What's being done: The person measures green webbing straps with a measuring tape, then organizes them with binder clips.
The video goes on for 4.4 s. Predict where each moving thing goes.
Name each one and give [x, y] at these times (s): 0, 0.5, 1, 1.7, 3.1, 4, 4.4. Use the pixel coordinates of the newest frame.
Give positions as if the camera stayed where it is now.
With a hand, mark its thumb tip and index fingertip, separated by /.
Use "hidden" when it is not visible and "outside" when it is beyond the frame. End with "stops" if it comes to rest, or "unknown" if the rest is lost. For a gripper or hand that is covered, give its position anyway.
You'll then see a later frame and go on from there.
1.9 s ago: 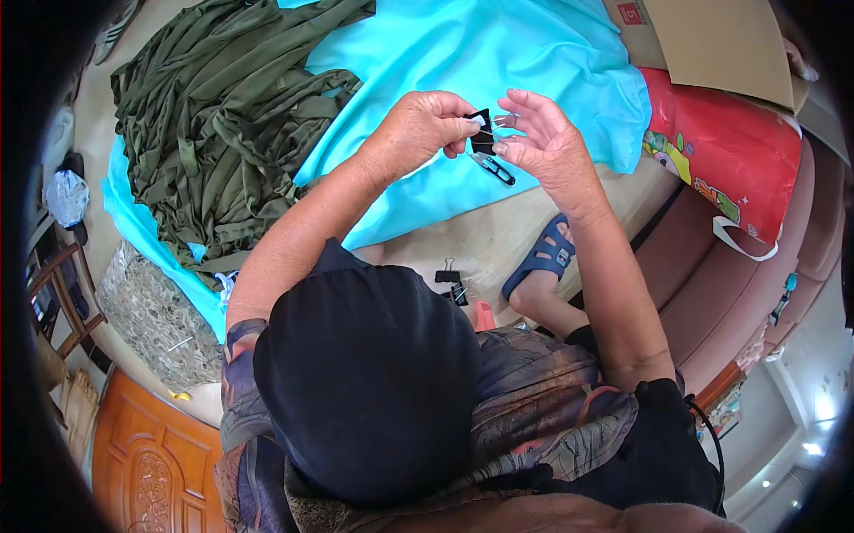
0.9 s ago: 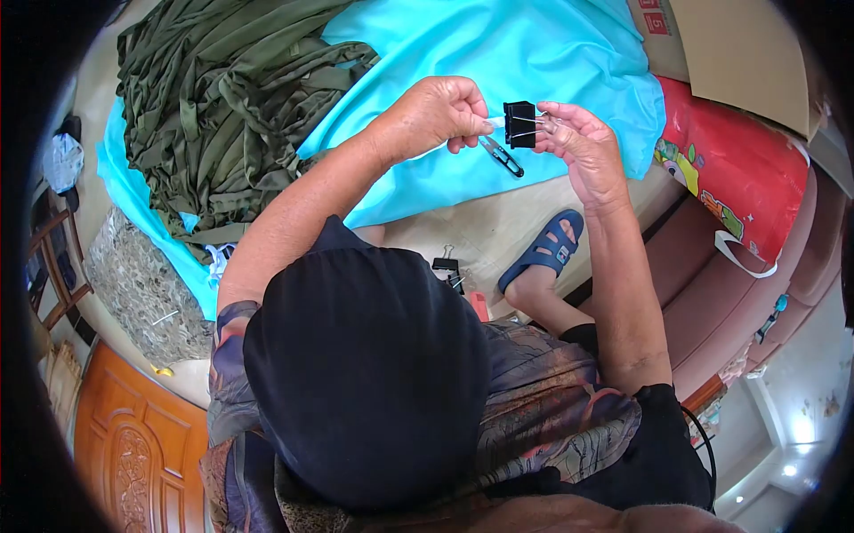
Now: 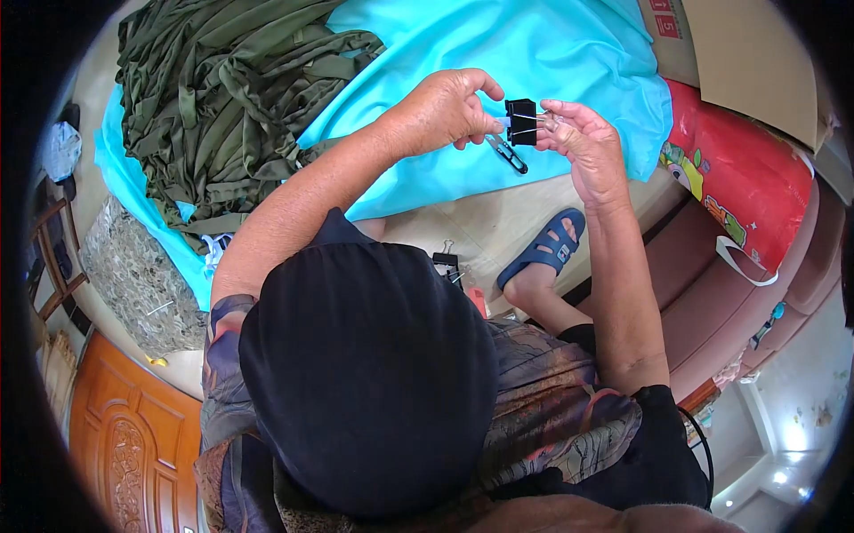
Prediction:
black binder clip: [522, 121] [514, 120] [538, 113] [551, 132] stops
white elastic band: [500, 123] [456, 134] [421, 145] [374, 156] hidden [528, 467] [538, 394]
olive green fabric strap: hidden hidden hidden [327, 155] outside [482, 449] [458, 348]
thin metal threading rod: hidden hidden hidden hidden [578, 527] [571, 422] [565, 381]
left hand: [503, 129]/[499, 103] [505, 131]/[507, 94] [435, 64]/[434, 44] [266, 166]/[272, 171] outside [496, 440]/[481, 432] [505, 383]/[490, 377]
right hand: [551, 122]/[545, 103] [544, 119]/[537, 102] [555, 120]/[560, 103] [404, 157]/[404, 150] [576, 521]/[582, 508] [537, 462]/[548, 460] [560, 396]/[569, 369]

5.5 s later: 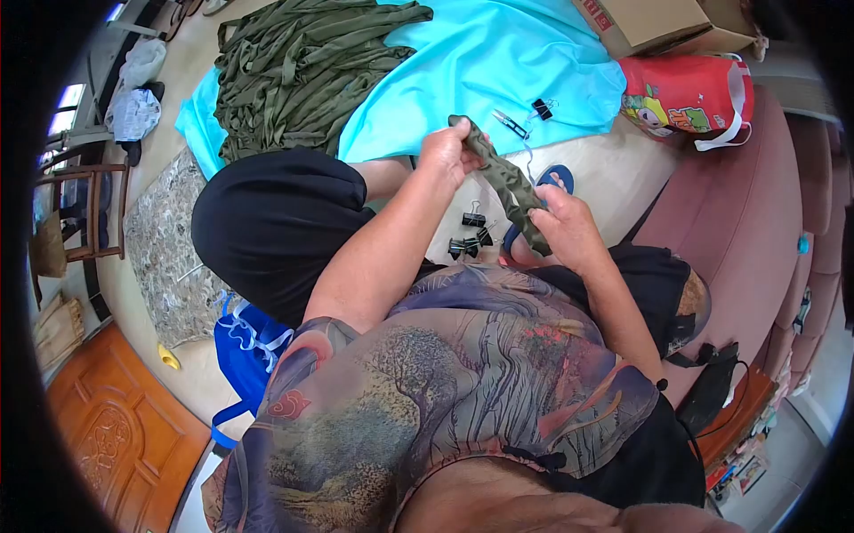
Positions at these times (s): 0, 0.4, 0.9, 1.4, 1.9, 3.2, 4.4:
white elastic band: [530, 163] [521, 122] [525, 121] [530, 119] [530, 121] [547, 123] [547, 123]
olive green fabric strap: [499, 173] [517, 147] [499, 167] [522, 149] [503, 160] [492, 134] [492, 112]
left hand: [459, 117]/[470, 125] [535, 168]/[534, 179] [461, 116]/[467, 122] [532, 156]/[526, 170] [465, 105]/[470, 117] [423, 70]/[428, 80] [454, 69]/[456, 83]
right hand: [533, 211]/[535, 200] [533, 203]/[533, 173] [532, 208]/[525, 180] [532, 195]/[535, 166] [530, 200]/[532, 174] [557, 187]/[570, 191] [527, 178]/[537, 177]

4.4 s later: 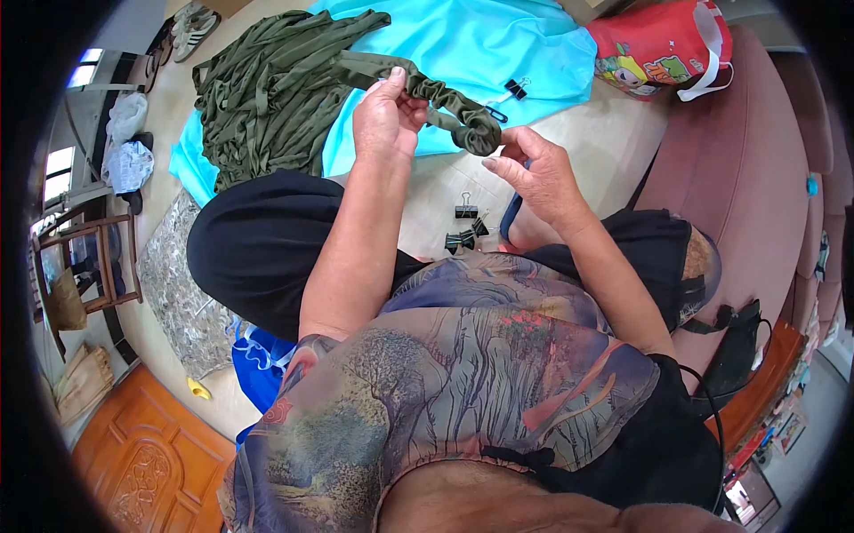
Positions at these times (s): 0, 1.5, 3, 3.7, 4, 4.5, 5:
olive green fabric strap: [447, 101] [474, 153] [474, 165] [520, 131] [520, 171] [489, 142] [489, 155]
left hand: [397, 68]/[402, 82] [415, 91]/[429, 100] [445, 112]/[450, 120] [516, 173]/[502, 179] [508, 142]/[508, 158] [453, 105]/[454, 108] [464, 114]/[463, 113]
right hand: [488, 159]/[500, 156] [499, 182]/[509, 180] [504, 185]/[495, 158] [515, 149]/[507, 139] [515, 148]/[507, 148] [503, 177]/[505, 166] [499, 176]/[496, 157]

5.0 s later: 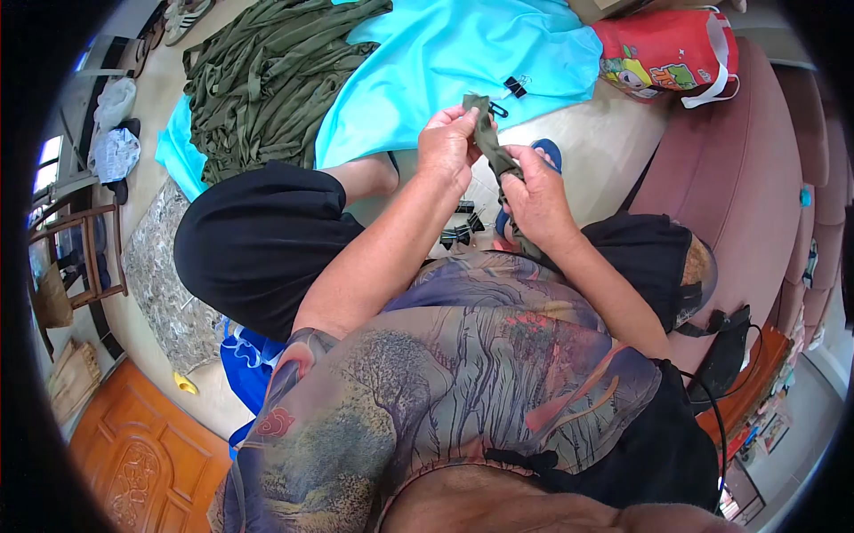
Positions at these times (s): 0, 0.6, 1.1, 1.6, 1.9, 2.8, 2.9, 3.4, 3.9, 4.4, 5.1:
olive green fabric strap: [496, 153] [508, 145] [503, 146] [496, 144] [492, 141] [533, 143] [534, 146] [528, 175] [521, 141] [493, 141] [481, 130]
thin metal threading rod: hidden hidden hidden hidden hidden hidden hidden [500, 89] [457, 79] [409, 72] [346, 49]
left hand: [472, 109]/[471, 108] [476, 103]/[484, 103] [463, 102]/[479, 103] [453, 104]/[473, 104] [462, 103]/[472, 106] [517, 140]/[510, 139] [522, 148]/[513, 143] [514, 144]/[511, 146] [499, 82]/[511, 96] [383, 47]/[399, 52] [306, 29]/[326, 29]
right hand: [507, 175]/[505, 155] [525, 179]/[519, 167] [520, 178]/[518, 172] [512, 180]/[511, 169] [509, 176]/[509, 149] [556, 157]/[543, 141] [547, 162]/[538, 146] [533, 144]/[529, 133] [516, 156]/[517, 150] [525, 187]/[524, 187] [558, 212]/[566, 201]

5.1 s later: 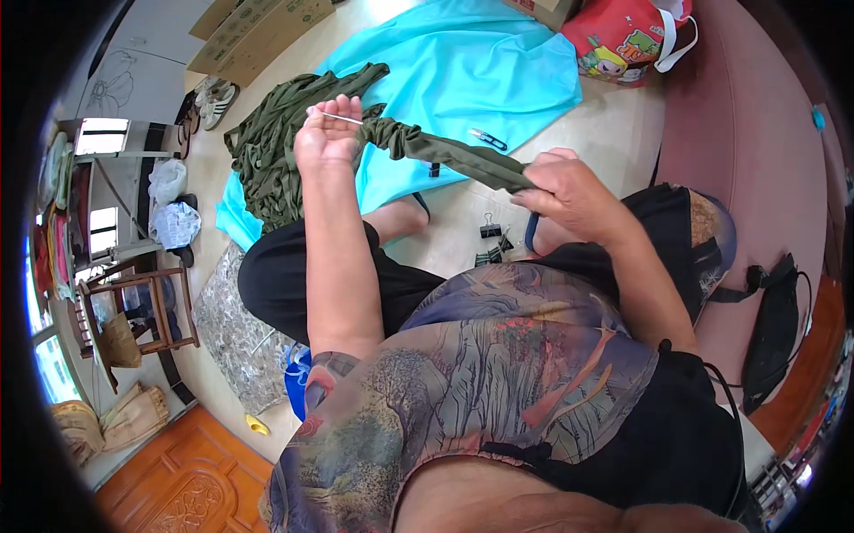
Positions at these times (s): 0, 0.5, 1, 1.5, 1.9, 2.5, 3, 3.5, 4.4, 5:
black binder clip: [435, 169] [435, 169] [435, 169] [435, 169] [435, 169] [504, 186] [508, 199] [514, 217] [551, 241] [514, 175]
white elastic band: hidden hidden hidden hidden hidden [509, 166] [509, 174] [509, 186] [508, 190] [500, 152]
olive green fabric strap: [447, 153] [453, 140] [459, 161] [454, 150] [492, 178] [529, 103] [548, 99] [562, 112] [535, 87] [523, 132]
thin metal threading rod: [342, 119] [389, 103] [355, 118] [396, 110] [374, 127] [440, 132] hidden hidden [341, 109] [367, 124]
left hand: [309, 110]/[322, 108] [347, 86]/[365, 85] [298, 94]/[305, 94] [343, 86]/[359, 83] [293, 103]/[302, 100] [392, 141]/[384, 144] [510, 151]/[515, 128] [524, 145]/[524, 121] [473, 76]/[471, 63] [512, 137]/[505, 125]
right hand: [517, 200]/[528, 190] [458, 160]/[460, 146] [543, 227]/[549, 216] [449, 167]/[460, 159] [545, 210]/[554, 208] [551, 113]/[511, 110] [575, 87]/[518, 104] [578, 87]/[540, 119] [581, 139]/[569, 140] [536, 168]/[518, 112]

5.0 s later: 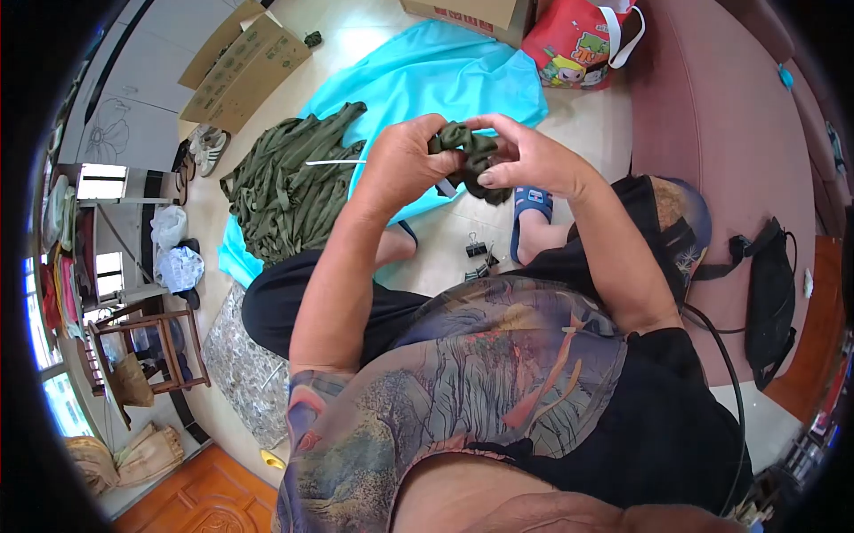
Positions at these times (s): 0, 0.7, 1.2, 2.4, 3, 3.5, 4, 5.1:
black binder clip: [446, 188] [427, 183] [408, 179] [370, 215] [370, 191] [358, 202] [307, 181] [263, 212]
white elastic band: [444, 171] [436, 139] [379, 119] [397, 210] [408, 160] [410, 182] hidden hidden
olive green fabric strap: [470, 151] [454, 190] hidden [436, 173] [430, 164] [414, 134] [395, 130] [385, 134]
left hand: [460, 157]/[455, 146] [432, 146]/[435, 146] [316, 103]/[318, 108] [407, 178]/[415, 157] [411, 164]/[415, 158] [398, 147]/[400, 150] [360, 129]/[362, 135] [377, 135]/[380, 131]
right hand: [482, 180]/[465, 133] [440, 176]/[428, 138] [446, 159]/[452, 163] [400, 147]/[401, 156] [432, 171]/[419, 146] [412, 130]/[406, 111] [416, 109]/[401, 140] [352, 170]/[334, 193]

